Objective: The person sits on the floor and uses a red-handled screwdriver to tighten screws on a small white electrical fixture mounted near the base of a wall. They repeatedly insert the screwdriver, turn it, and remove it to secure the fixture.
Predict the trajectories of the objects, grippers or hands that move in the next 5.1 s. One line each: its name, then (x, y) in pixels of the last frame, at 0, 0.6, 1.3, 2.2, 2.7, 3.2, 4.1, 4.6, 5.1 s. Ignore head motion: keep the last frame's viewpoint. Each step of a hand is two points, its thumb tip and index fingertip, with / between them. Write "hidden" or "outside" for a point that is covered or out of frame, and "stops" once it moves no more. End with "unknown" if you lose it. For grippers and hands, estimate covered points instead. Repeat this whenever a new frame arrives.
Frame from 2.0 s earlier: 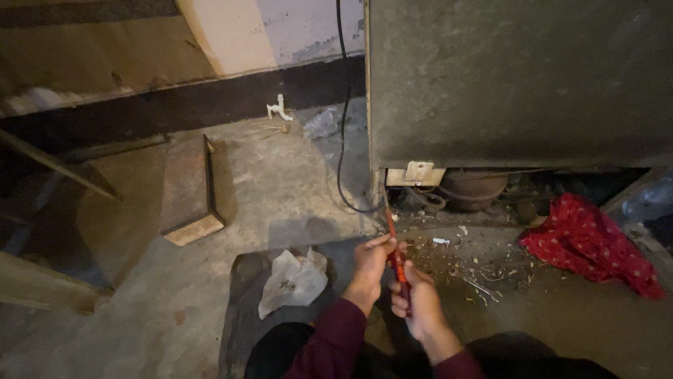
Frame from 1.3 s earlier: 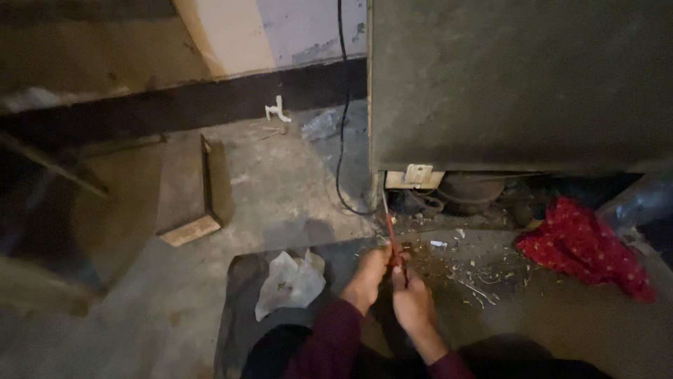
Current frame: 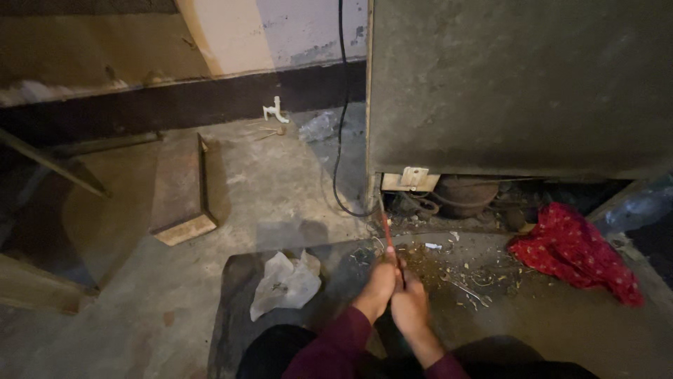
right hand: (396, 269)/(392, 266) (407, 264)/(397, 279) (406, 270)/(395, 273) (406, 270)/(391, 273) (401, 268)/(388, 273) (405, 272)/(398, 289) (408, 273)/(397, 287) stops

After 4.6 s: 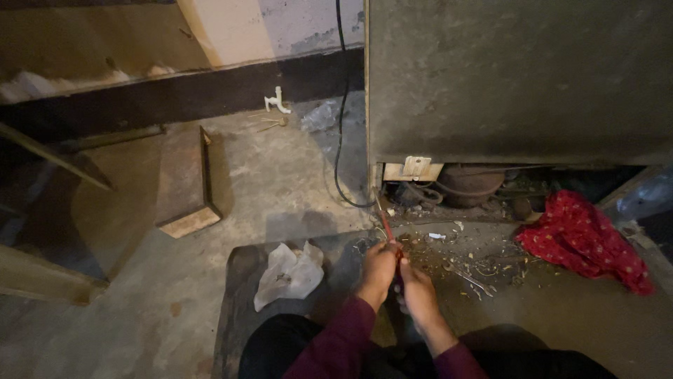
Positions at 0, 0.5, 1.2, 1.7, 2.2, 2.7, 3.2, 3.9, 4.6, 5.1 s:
red-handled screwdriver: (392, 244) (393, 244) (393, 244) (396, 243) (407, 243) (402, 244) (405, 244) (401, 244) (378, 249) (406, 238)
left hand: (394, 243)/(402, 249) (395, 244)/(404, 252) (397, 243)/(405, 254) (401, 240)/(405, 250) (407, 239)/(414, 248) (408, 242)/(413, 249) (410, 242)/(413, 250) (407, 246)/(405, 247) (380, 247)/(390, 249) (411, 246)/(412, 241)
right hand: (407, 261)/(396, 276) (406, 262)/(395, 277) (408, 264)/(396, 278) (408, 257)/(401, 277) (412, 258)/(412, 253) (412, 262)/(410, 258) (412, 260)/(411, 255) (408, 270)/(411, 258) (387, 271)/(389, 250) (414, 264)/(417, 251)

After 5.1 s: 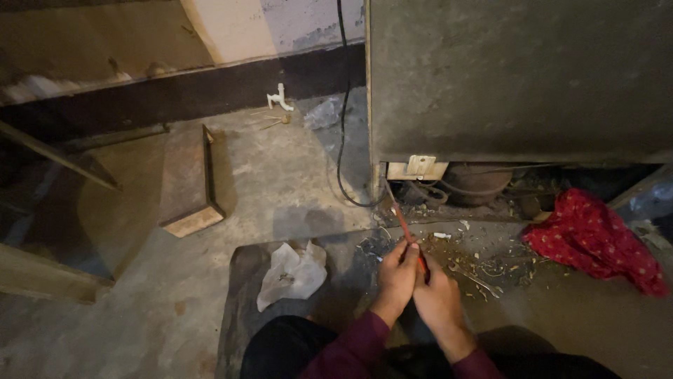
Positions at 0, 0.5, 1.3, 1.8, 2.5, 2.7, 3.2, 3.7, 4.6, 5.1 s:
red-handled screwdriver: (410, 238) (410, 238) (408, 238) (407, 236) (402, 239) (401, 237) (399, 240) stops
left hand: (414, 246)/(416, 241) (415, 249)/(414, 242) (413, 248)/(413, 241) (412, 246)/(415, 241) (400, 242)/(415, 250) (406, 245)/(415, 254) (408, 243)/(404, 248) (412, 243)/(409, 250) (405, 243)/(408, 249) (407, 239)/(403, 252)
right hand: (418, 265)/(421, 252) (418, 268)/(422, 255) (415, 267)/(419, 253) (418, 263)/(421, 255) (415, 259)/(412, 278) (417, 259)/(416, 279) (412, 267)/(407, 280) (407, 272)/(415, 262) (416, 267)/(407, 283) (411, 269)/(407, 280)

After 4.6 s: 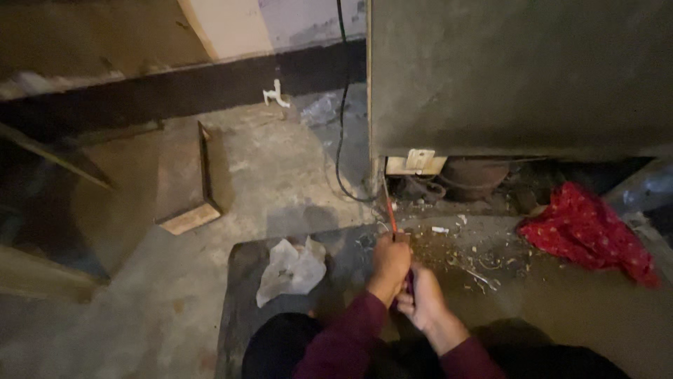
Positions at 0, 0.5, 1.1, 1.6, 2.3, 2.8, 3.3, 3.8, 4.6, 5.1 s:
red-handled screwdriver: (395, 238) (397, 237) (390, 237) (396, 235) (394, 236) (398, 234) (395, 233) (393, 236) (407, 228) (397, 234)
left hand: (403, 237)/(406, 244) (405, 234)/(402, 247) (397, 231)/(390, 241) (391, 228)/(405, 239) (397, 224)/(396, 242) (389, 223)/(404, 234) (395, 227)/(404, 238) (397, 225)/(397, 241) (386, 217)/(413, 213) (401, 217)/(395, 206)
right hand: (414, 261)/(405, 277) (409, 263)/(406, 274) (395, 266)/(398, 264) (402, 254)/(400, 253) (407, 258)/(397, 269) (399, 259)/(410, 262) (400, 250)/(398, 252) (404, 264)/(398, 276) (409, 250)/(420, 272) (412, 264)/(402, 280)

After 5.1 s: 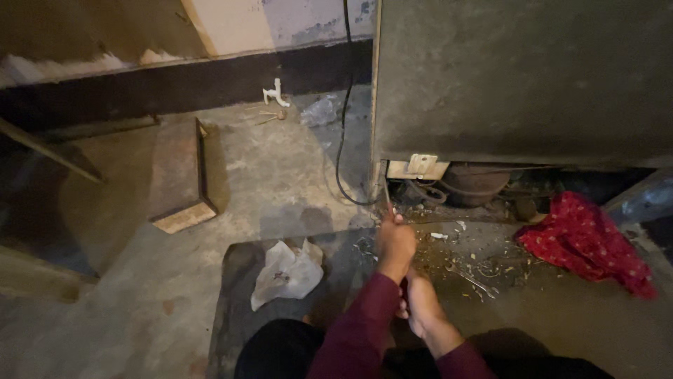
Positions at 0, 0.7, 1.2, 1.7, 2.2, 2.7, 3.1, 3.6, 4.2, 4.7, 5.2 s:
left hand: (400, 219)/(394, 208) (389, 216)/(398, 222) (391, 222)/(411, 228) (401, 219)/(408, 233) (382, 221)/(405, 231) (393, 217)/(392, 234) (400, 224)/(395, 240) (391, 218)/(403, 233) (399, 221)/(391, 237) (387, 217)/(401, 234) (393, 224)/(389, 237)
right hand: (410, 267)/(400, 283) (395, 262)/(403, 264) (413, 250)/(409, 261) (412, 259)/(400, 274) (399, 257)/(391, 267) (394, 273)/(387, 276) (390, 277)/(402, 270) (400, 259)/(389, 268) (392, 271)/(400, 265) (400, 259)/(400, 256) (403, 268)/(388, 278)

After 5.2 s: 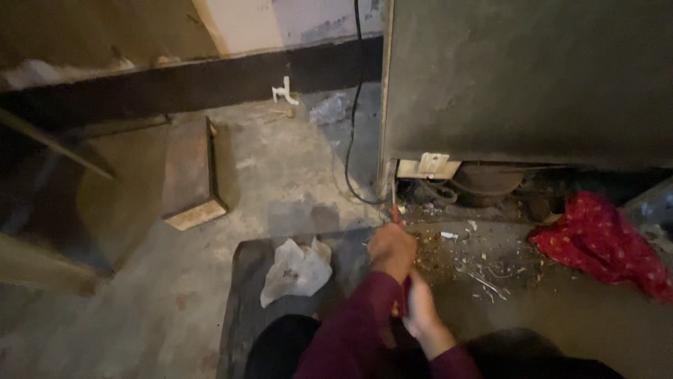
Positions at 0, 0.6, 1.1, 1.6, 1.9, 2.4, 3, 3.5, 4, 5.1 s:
red-handled screwdriver: (399, 239) (403, 243) (403, 238) (403, 243) (410, 242) (411, 238) (413, 239) (412, 242) (415, 241) (403, 239)
left hand: (403, 227)/(399, 240) (404, 221)/(415, 235) (409, 221)/(413, 230) (403, 219)/(414, 227) (409, 218)/(414, 221) (406, 222)/(415, 225) (408, 218)/(415, 221) (405, 218)/(414, 221) (407, 219)/(420, 225) (403, 222)/(405, 222)
right hand: (413, 271)/(398, 282) (416, 265)/(396, 274) (411, 270)/(411, 269) (416, 263)/(400, 269) (418, 264)/(413, 271) (419, 268)/(424, 267) (425, 261)/(418, 282) (431, 255)/(412, 271) (432, 257)/(414, 269) (410, 260)/(404, 266)

